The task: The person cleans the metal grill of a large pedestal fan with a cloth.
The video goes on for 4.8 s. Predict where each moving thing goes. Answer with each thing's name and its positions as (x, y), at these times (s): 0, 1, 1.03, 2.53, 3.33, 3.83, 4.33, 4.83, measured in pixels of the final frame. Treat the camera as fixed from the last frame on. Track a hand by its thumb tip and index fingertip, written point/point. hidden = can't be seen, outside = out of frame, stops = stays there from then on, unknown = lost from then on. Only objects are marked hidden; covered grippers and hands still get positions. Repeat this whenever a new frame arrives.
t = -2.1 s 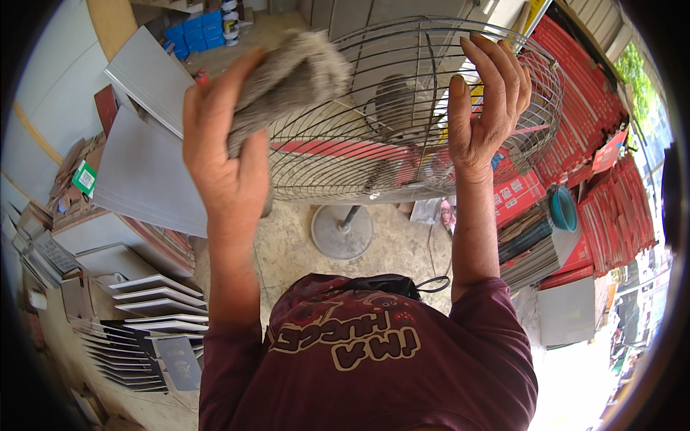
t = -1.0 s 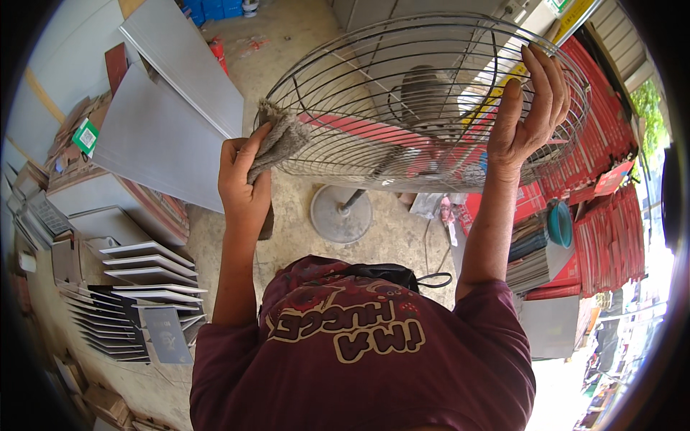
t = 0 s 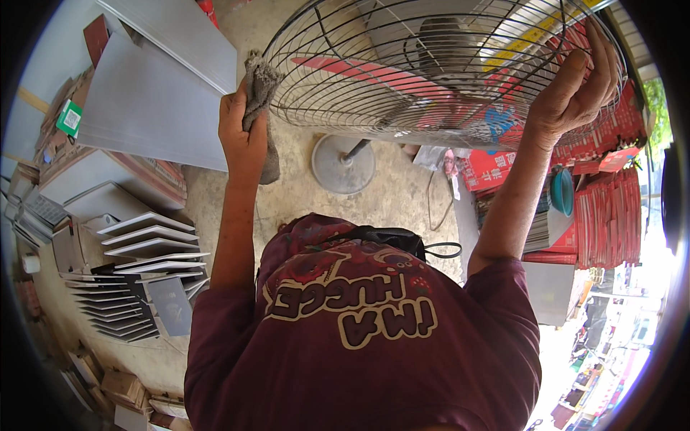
grey-brown cleaning cloth: (260, 108) (340, 153) (343, 154) (296, 160) (248, 106) (276, 131) (318, 155) (345, 155)
left hand: (260, 110)/(251, 78) (345, 134)/(339, 126) (348, 135)/(345, 130) (297, 135)/(298, 134) (264, 108)/(252, 95) (290, 126)/(276, 120) (320, 127)/(311, 123) (364, 136)/(360, 138)

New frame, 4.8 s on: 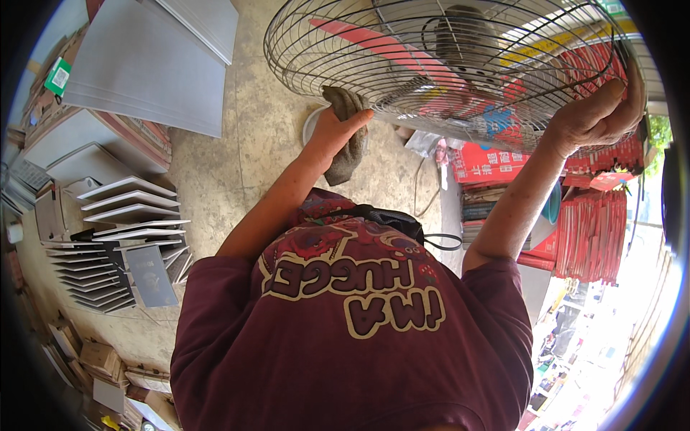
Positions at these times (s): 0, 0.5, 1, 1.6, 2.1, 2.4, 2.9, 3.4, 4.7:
grey-brown cleaning cloth: (347, 131) (335, 126) (347, 127) (367, 123) (382, 137) (444, 139) (398, 118) (386, 139) (393, 137)
left hand: (370, 114)/(365, 115) (347, 110)/(345, 111) (363, 120)/(361, 121) (375, 126)/(382, 121) (386, 142)/(396, 132) (369, 136)/(383, 118) (349, 137)/(358, 122) (345, 141)/(354, 128) (340, 147)/(346, 134)
right hand: (621, 84)/(626, 59) (621, 86)/(629, 62) (614, 85)/(634, 71) (372, 163)/(396, 124) (382, 167)/(401, 132) (446, 158)/(483, 129) (394, 140)/(414, 111) (388, 143)/(403, 120) (391, 133)/(403, 122)

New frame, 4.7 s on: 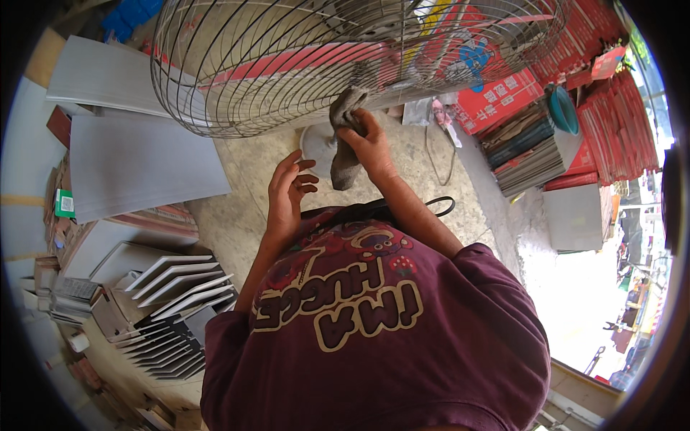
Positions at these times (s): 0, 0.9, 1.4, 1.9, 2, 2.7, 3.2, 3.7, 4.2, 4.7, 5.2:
grey-brown cleaning cloth: (346, 131) (420, 109) (474, 73) (407, 78) (414, 81) (419, 90) (407, 107) (414, 102) (351, 128) (442, 103) (332, 132)
left hand: (293, 167)/(300, 151) (312, 162)/(320, 148) (308, 165)/(315, 152) (307, 165)/(315, 152) (307, 165)/(316, 152) (307, 166)/(314, 154) (307, 164)/(317, 152) (308, 163)/(315, 153) (305, 163)/(315, 151) (310, 165)/(316, 153) (298, 169)/(306, 154)
right hand: (341, 129)/(350, 112) (433, 104)/(443, 89) (475, 85)/(511, 70) (400, 98)/(414, 72) (414, 96)/(424, 71) (423, 95)/(438, 72) (419, 100)/(425, 82) (423, 102)/(432, 87) (357, 126)/(354, 100) (461, 105)/(469, 94) (331, 136)/(331, 112)

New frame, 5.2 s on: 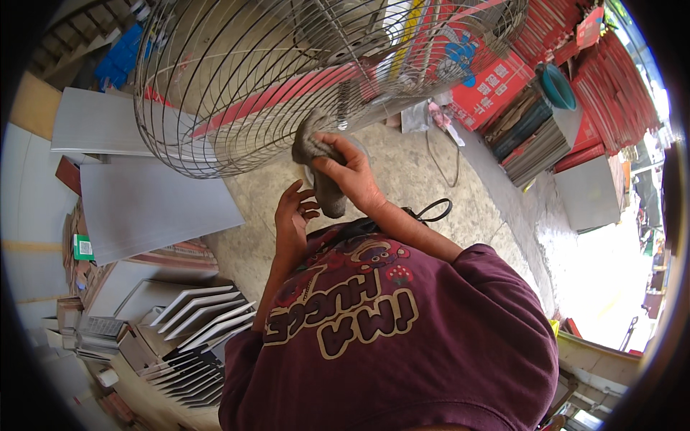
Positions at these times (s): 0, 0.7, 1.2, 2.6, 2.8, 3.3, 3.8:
grey-brown cleaning cloth: (318, 157) (400, 123) (369, 126) (441, 96) (382, 123) (326, 152) (322, 160)
left hand: (294, 196)/(302, 181) (312, 190)/(318, 177) (304, 195)/(312, 182) (310, 192)/(315, 181) (304, 195)/(310, 181) (297, 199)/(304, 185) (300, 202)/(307, 185)
right hand: (318, 162)/(315, 138) (417, 116)/(423, 98) (372, 126)/(381, 104) (456, 101)/(460, 83) (399, 112)/(397, 98) (327, 147)/(327, 129) (329, 155)/(321, 137)

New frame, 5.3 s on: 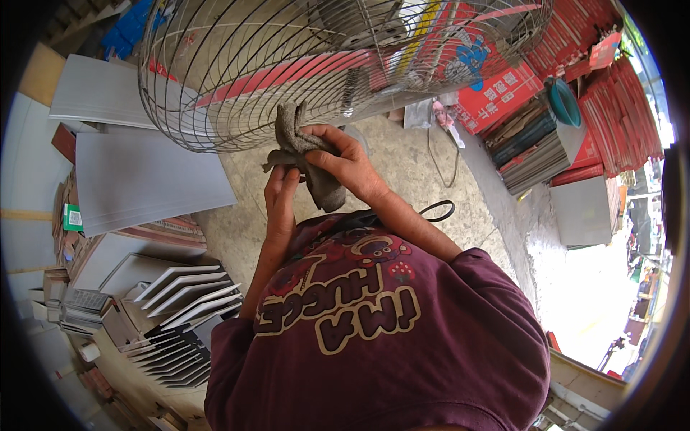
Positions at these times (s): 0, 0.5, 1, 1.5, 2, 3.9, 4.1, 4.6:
grey-brown cleaning cloth: (306, 153) (353, 135) (356, 107) (307, 136) (305, 138) (310, 142) stops
left hand: (293, 169)/(296, 150) (339, 151)/(332, 121) (354, 145)/(335, 103) (288, 151)/(294, 139) (294, 148)/(301, 131) (315, 156)/(307, 143) (314, 157)/(308, 143) (318, 159)/(313, 148)
right hand: (312, 155)/(304, 132) (367, 121)/(370, 99) (359, 120)/(365, 94) (314, 148)/(310, 123) (315, 156)/(316, 125) (336, 154)/(332, 142) (346, 145)/(337, 137) (341, 148)/(337, 138)

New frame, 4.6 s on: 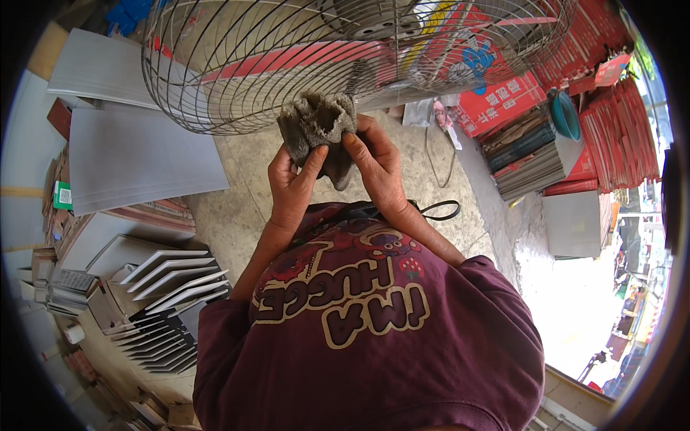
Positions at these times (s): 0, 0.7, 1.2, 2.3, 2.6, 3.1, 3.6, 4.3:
grey-brown cleaning cloth: (319, 131) (313, 134) (326, 135) (317, 144) (319, 148) (320, 150) stops
left hand: (322, 148)/(317, 137) (317, 147)/(313, 134) (324, 154)/(321, 136) (300, 145)/(297, 128) (304, 147)/(304, 133) (309, 150)/(309, 132) (310, 150)/(315, 133) (295, 145)/(308, 131)
right hand: (346, 139)/(342, 128) (335, 155)/(346, 127) (341, 144)/(352, 125) (344, 146)/(339, 128) (338, 157)/(331, 139) (328, 172)/(330, 144) (330, 170)/(327, 139) (329, 166)/(327, 143)

